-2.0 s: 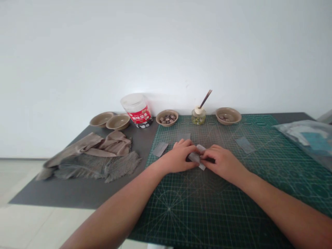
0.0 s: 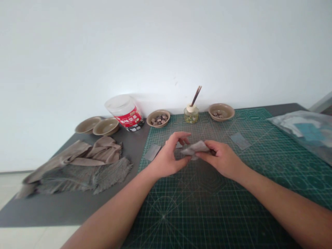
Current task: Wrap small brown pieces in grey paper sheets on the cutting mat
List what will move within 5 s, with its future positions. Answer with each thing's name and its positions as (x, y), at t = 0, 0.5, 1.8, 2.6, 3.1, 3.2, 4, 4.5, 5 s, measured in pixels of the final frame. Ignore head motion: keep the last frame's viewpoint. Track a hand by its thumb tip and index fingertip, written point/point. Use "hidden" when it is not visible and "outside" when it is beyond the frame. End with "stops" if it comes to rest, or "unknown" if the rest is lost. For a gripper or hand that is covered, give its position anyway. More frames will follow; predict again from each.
square sanding pad with brown and white sides: (196, 148) (196, 156) (192, 139) (192, 139) (192, 139) (192, 139) (191, 136) (189, 131) (187, 129)
square sanding pad with grey and white sides: hidden hidden (174, 141) (169, 132) (168, 130) (167, 128) (174, 134) (178, 140) (176, 139)
left hand: (189, 158)/(190, 136) (182, 155)/(189, 141) (176, 147)/(178, 137) (172, 134)/(175, 132) (169, 133)/(172, 132) (168, 132)/(170, 132) (177, 136)/(172, 131) (180, 140)/(177, 130) (178, 140)/(175, 132)
right hand: (197, 154)/(198, 155) (198, 161)/(202, 163) (206, 140)/(206, 134) (224, 141)/(223, 133) (233, 134)/(239, 133) (229, 134)/(232, 132) (194, 140)/(194, 132) (192, 146)/(191, 124) (187, 137)/(190, 132)

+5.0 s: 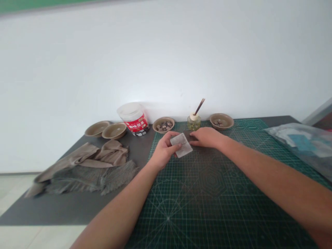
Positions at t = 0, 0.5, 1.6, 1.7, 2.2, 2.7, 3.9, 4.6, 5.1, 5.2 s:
square sanding pad with brown and white sides: (190, 136) (211, 144) (215, 140) stops
square sanding pad with grey and white sides: (181, 145) (188, 158) (189, 160) (190, 160) (199, 151) (203, 154) (195, 155) (195, 151) (196, 149) (198, 147)
small brown piece: hidden hidden (185, 146) (186, 146) (188, 146) (193, 152) (190, 151) (191, 150) (189, 148) (188, 147)
left hand: (183, 145)/(180, 138) (191, 159)/(192, 149) (185, 145)/(185, 142) (186, 147)/(186, 142) (189, 148)/(187, 146) (194, 155)/(192, 154) (191, 155)/(188, 155) (192, 154)/(187, 154) (191, 152)/(187, 152) (190, 151)/(187, 148)
right hand: (190, 143)/(193, 139) (217, 152)/(215, 147) (189, 167)/(187, 150) (189, 169)/(188, 152) (195, 156)/(200, 157) (199, 155)/(199, 153) (201, 158)/(188, 146) (200, 157)/(189, 146) (200, 153)/(193, 145) (201, 152)/(194, 142)

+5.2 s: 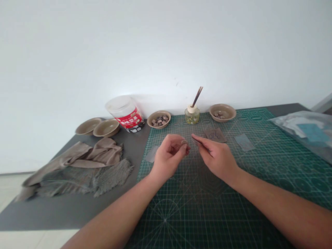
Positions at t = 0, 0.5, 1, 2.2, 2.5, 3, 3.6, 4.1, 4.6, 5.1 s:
square sanding pad with grey and white sides: (196, 142) (189, 153) (191, 150) (206, 148) (205, 148) (200, 149) (202, 149) (202, 152) stops
small brown piece: (185, 142) hidden hidden (185, 144) (190, 147) (190, 151) hidden hidden hidden hidden
left hand: (187, 147)/(184, 144) (188, 150)/(185, 154) (189, 150)/(187, 153) (188, 148)/(177, 150) (194, 153)/(186, 149) (197, 157)/(191, 152) (195, 157)/(194, 151) (196, 159)/(193, 153) stops
right hand: (200, 147)/(192, 136) (198, 155)/(185, 144) (198, 155)/(186, 142) (200, 147)/(201, 144) (199, 149)/(199, 146) (197, 155)/(194, 155) (198, 156)/(193, 154) stops

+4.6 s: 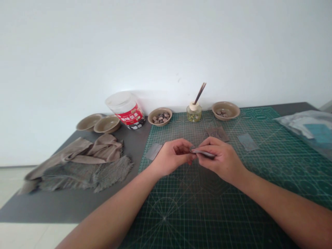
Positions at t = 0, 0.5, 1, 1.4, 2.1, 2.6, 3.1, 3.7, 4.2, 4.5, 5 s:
square sanding pad with grey and white sides: (203, 153) (203, 152) (197, 154) stops
small brown piece: hidden hidden (182, 137) (192, 147) (200, 156) (197, 157) (199, 155) (198, 157) (200, 154) (201, 155) (201, 160)
left hand: (197, 160)/(195, 153) (197, 159)/(194, 151) (184, 139)/(181, 139) (195, 149)/(191, 147) (193, 157)/(193, 152) (190, 156)/(193, 151) stops
right hand: (197, 156)/(192, 152) (197, 156)/(192, 153) (193, 157)/(194, 144) (195, 153)/(196, 151) (200, 158)/(201, 159) (200, 162)/(200, 163) (199, 160)/(201, 161) (202, 162)/(202, 164) (201, 161)/(203, 162) (202, 161)/(204, 162) (206, 168)/(206, 169)

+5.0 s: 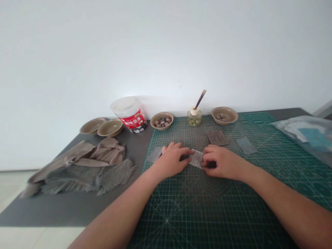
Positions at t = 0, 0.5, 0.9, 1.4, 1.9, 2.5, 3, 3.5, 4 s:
square sanding pad with grey and white sides: (197, 159) (197, 159) (196, 158) (198, 159) (196, 159) (202, 158) (197, 157) (202, 153) (204, 156)
small brown piece: (202, 163) (202, 162) (201, 163) (205, 158) (200, 159) (194, 157) (187, 144) stops
left hand: (190, 159)/(193, 154) (190, 159)/(193, 153) (190, 159)/(193, 153) (190, 159)/(194, 153) (190, 159)/(193, 154) (196, 159)/(194, 157) (187, 145)/(186, 146) (188, 149)/(187, 147) (187, 149)/(187, 147)
right hand: (207, 170)/(207, 171) (209, 170)/(209, 171) (206, 167)/(208, 168) (207, 163)/(208, 164) (207, 165)/(208, 167) (198, 163)/(197, 158) (196, 166)/(196, 152) (201, 159)/(199, 148) (203, 162)/(199, 150)

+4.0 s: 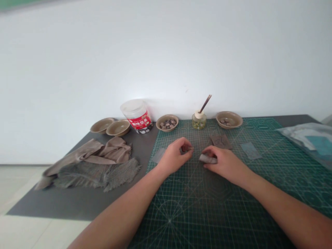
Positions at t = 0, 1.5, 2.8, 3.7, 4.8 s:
square sanding pad with grey and white sides: (208, 159) (208, 156) (206, 160) (204, 157) (198, 156)
small brown piece: (192, 149) (197, 155) hidden hidden hidden
left hand: (191, 151)/(191, 150) (201, 163)/(199, 154) (202, 166)/(200, 159) (202, 165)/(199, 160) (198, 156)/(194, 155)
right hand: (206, 165)/(203, 153) (203, 160)/(197, 157) (204, 164)/(197, 159) (206, 162)/(197, 156) (206, 160)/(194, 149)

